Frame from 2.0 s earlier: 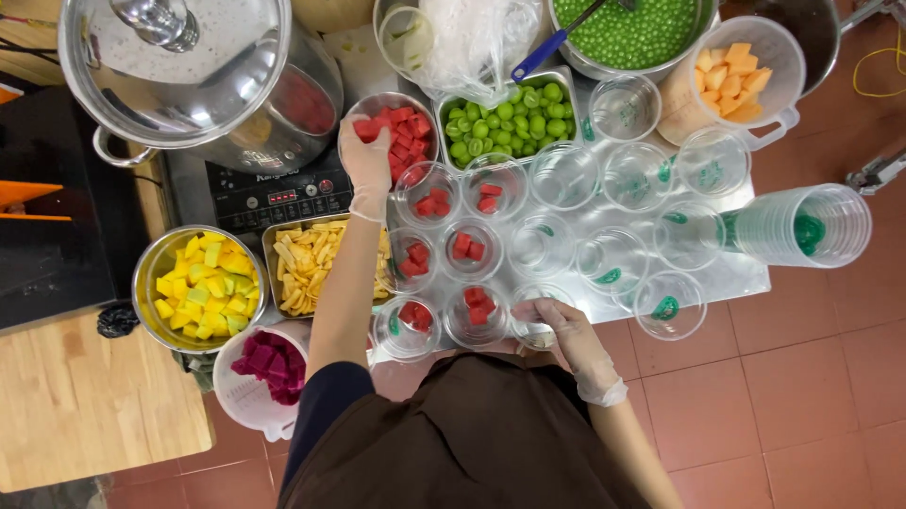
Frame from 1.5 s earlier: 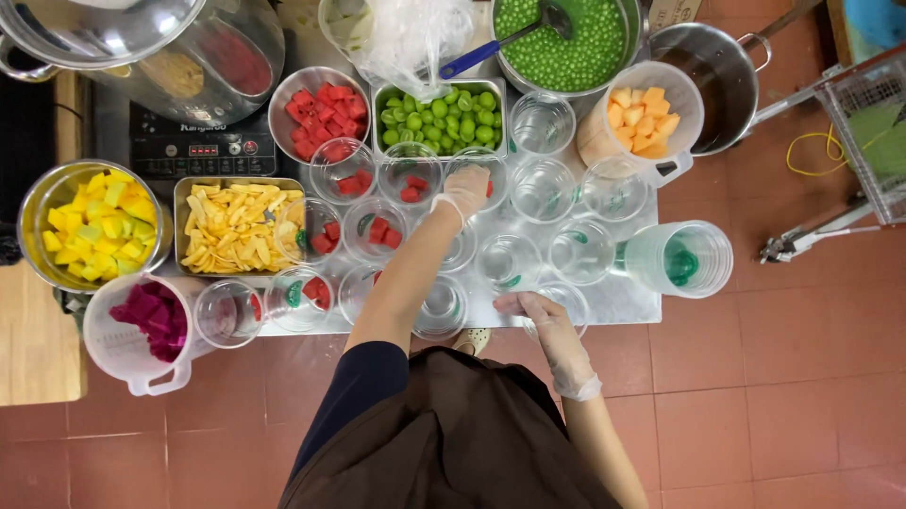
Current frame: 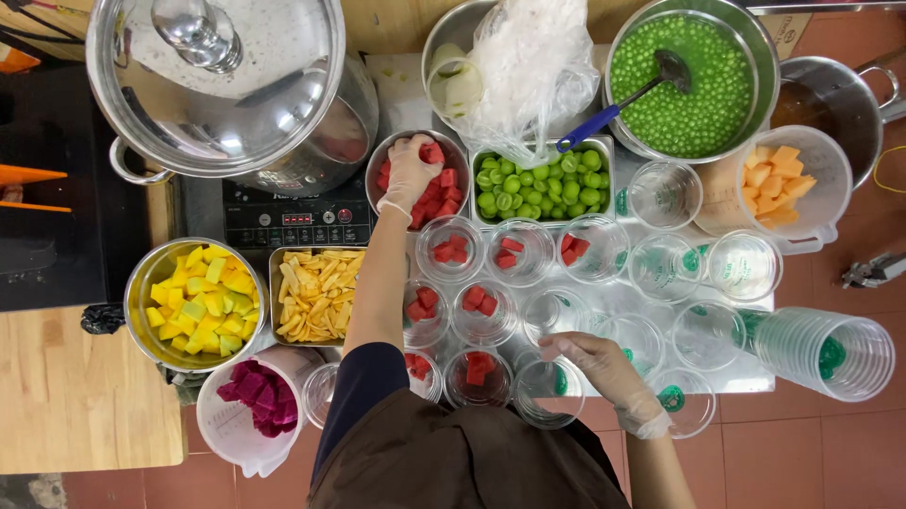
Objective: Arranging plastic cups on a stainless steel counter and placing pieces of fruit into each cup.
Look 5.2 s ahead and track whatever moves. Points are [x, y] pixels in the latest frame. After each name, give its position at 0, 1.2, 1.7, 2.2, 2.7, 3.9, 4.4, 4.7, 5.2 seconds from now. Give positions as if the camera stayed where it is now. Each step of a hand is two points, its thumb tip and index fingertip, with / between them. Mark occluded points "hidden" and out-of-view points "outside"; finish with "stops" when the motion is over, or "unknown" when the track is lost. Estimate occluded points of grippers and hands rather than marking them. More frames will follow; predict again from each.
handful of watermelon cubes: [430, 153] [570, 319] [563, 310] [551, 306] stops
handful of watermelon cubes: hidden hidden hidden hidden hidden [428, 206] [429, 190] [419, 190] [568, 353]
left hand: [439, 164]/[431, 141] [579, 351]/[588, 323] [566, 325]/[573, 302] [405, 179]/[406, 159] [405, 176]/[406, 169] [439, 200]/[413, 182] [433, 201]/[425, 187] [428, 194]/[418, 182] [569, 366]/[563, 342]
right hand: [560, 343]/[544, 343] [629, 374]/[604, 379] [628, 382]/[602, 389] [595, 357]/[571, 366] [579, 353]/[556, 363] [586, 374]/[564, 382] [574, 373]/[554, 377] [590, 380]/[569, 383] [629, 403]/[607, 405]

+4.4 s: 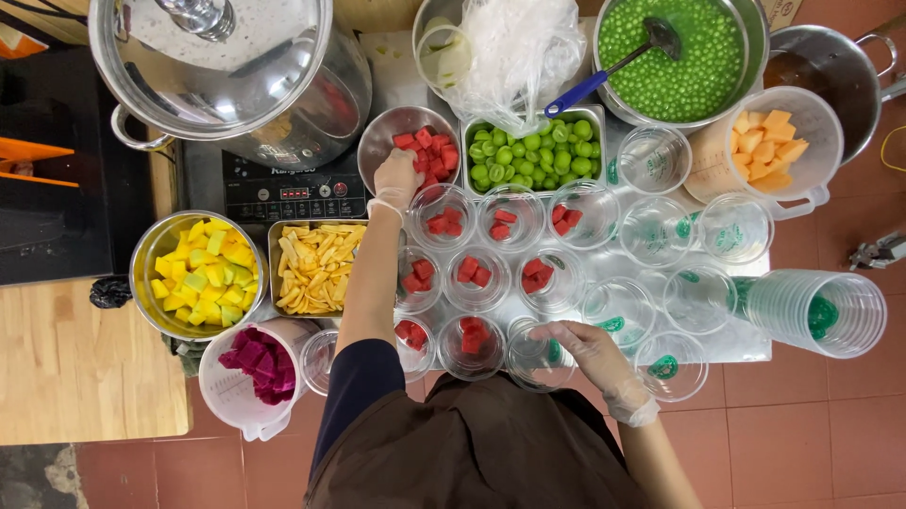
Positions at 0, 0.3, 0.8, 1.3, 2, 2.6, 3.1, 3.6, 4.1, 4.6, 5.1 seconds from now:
handful of watermelon cubes: [419, 167] [409, 166] [551, 316] [544, 349] [530, 342] stops
handful of watermelon cubes: hidden hidden hidden hidden hidden hidden [409, 147] [630, 233] [630, 241] stops
left hand: [423, 178]/[415, 163] [418, 169]/[408, 158] [552, 328]/[546, 305] [547, 362]/[546, 331] [630, 319]/[623, 306] [420, 161]/[394, 127] [413, 158]/[405, 132] [618, 248]/[633, 211] [673, 237]/[671, 227] [416, 200]/[402, 148] [416, 194]/[411, 155]
right hand: [553, 330]/[536, 337] [569, 337]/[550, 343] [608, 359]/[588, 364] [576, 394]/[564, 380] [646, 366]/[626, 364] [628, 342]/[612, 340] [615, 331]/[600, 327] [662, 320]/[654, 309] [642, 277]/[646, 270] [522, 276]/[515, 263] [480, 271]/[472, 264]

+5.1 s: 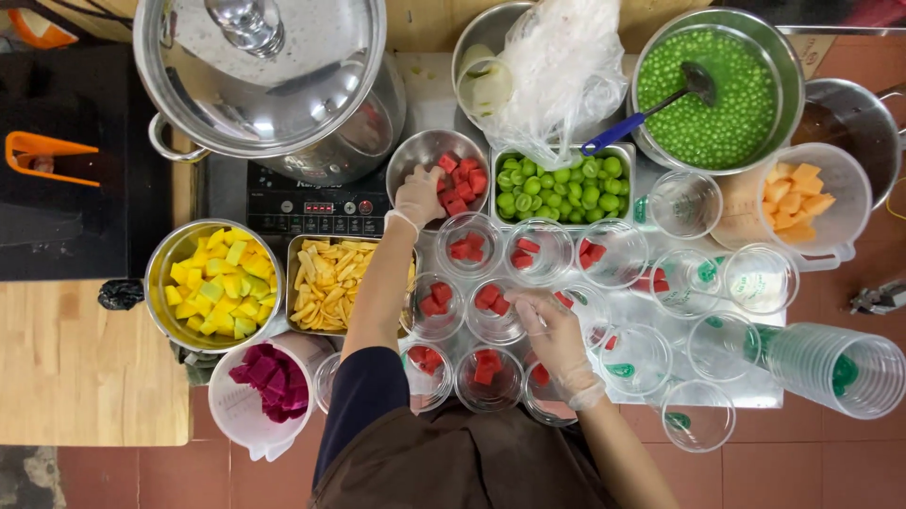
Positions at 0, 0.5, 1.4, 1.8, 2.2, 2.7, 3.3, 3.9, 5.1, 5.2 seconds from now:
handful of watermelon cubes: [440, 181] [529, 192] [659, 213] stops
handful of watermelon cubes: hidden hidden hidden [460, 175] [442, 176] [595, 217] hidden hidden [729, 283] [729, 283]
handful of watermelon cubes: hidden hidden hidden hidden hidden hidden hidden [449, 191] [578, 230] [703, 314]
left hand: [443, 212]/[442, 173] [544, 191]/[533, 168] [500, 171]/[481, 157] [460, 195]/[458, 154] [448, 185]/[443, 165] [591, 233]/[592, 199] [748, 261]/[755, 254] [453, 203]/[434, 162] [586, 236]/[582, 202] [700, 328]/[706, 288]
right hand: [520, 304]/[511, 295] [684, 349]/[662, 340] [677, 372]/[650, 366] [577, 345]/[558, 341] [578, 347]/[559, 345] [716, 375]/[696, 365] [714, 334]/[757, 311] [621, 351]/[621, 322] [706, 419]/[695, 402] [741, 433]/[740, 417]

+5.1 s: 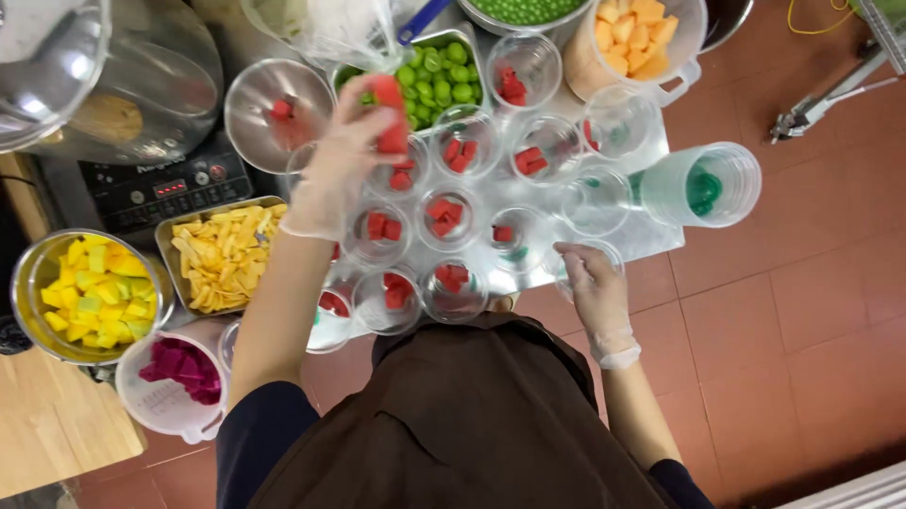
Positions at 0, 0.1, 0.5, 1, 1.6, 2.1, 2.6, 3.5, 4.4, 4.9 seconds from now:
stack of clear plastic cups: [697, 185] [697, 185] [697, 185] [697, 185] [697, 185] [697, 185] [697, 185] [697, 185] [690, 417] [701, 407]
handful of watermelon cubes: [388, 116] [530, 163] [557, 183] [579, 200] stops
handful of watermelon cubes: [282, 109] [282, 109] [282, 109] [282, 109] [304, 119] [390, 150] [526, 239] [540, 223] stops
left hand: [389, 118]/[381, 84] [528, 177]/[526, 136] [599, 198]/[606, 184] [528, 185]/[538, 153] [308, 120]/[302, 108] [398, 166]/[386, 136] [528, 258]/[528, 238] [518, 252]/[518, 235] [790, 378]/[696, 295] [809, 382]/[734, 318]
right hand: [557, 263]/[549, 251] [601, 267]/[600, 254] [623, 271]/[619, 254] [612, 273]/[610, 256] [608, 279]/[619, 260] [708, 271]/[714, 252] [600, 268]/[584, 258] [692, 278]/[700, 240] [764, 331]/[717, 353] [765, 321]/[732, 334]

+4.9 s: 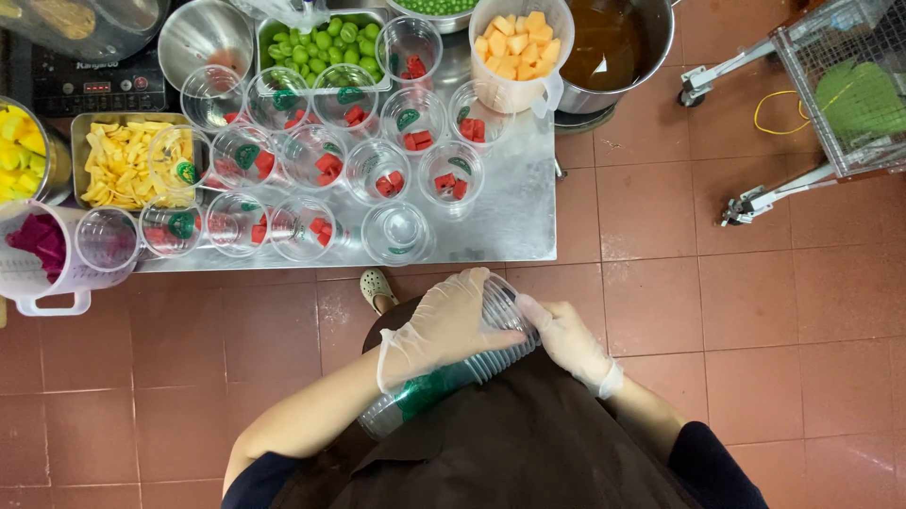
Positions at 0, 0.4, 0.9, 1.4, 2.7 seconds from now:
stack of clear plastic cups: [450, 365] [438, 351] [438, 340] [400, 338] [374, 390]
clear plastic cup with green logo: hidden [544, 164] [534, 149] stops
clear plastic cup with green logo: hidden hidden hidden [565, 231] [515, 204]
left hand: [519, 339]/[485, 275] [492, 320]/[467, 258] [504, 310]/[467, 249] [465, 313]/[435, 247] [384, 371]/[372, 307]
right hand: [530, 297]/[515, 313] [541, 199]/[541, 199] [506, 264]/[489, 283] [569, 252]/[559, 251] [471, 284]/[459, 266]

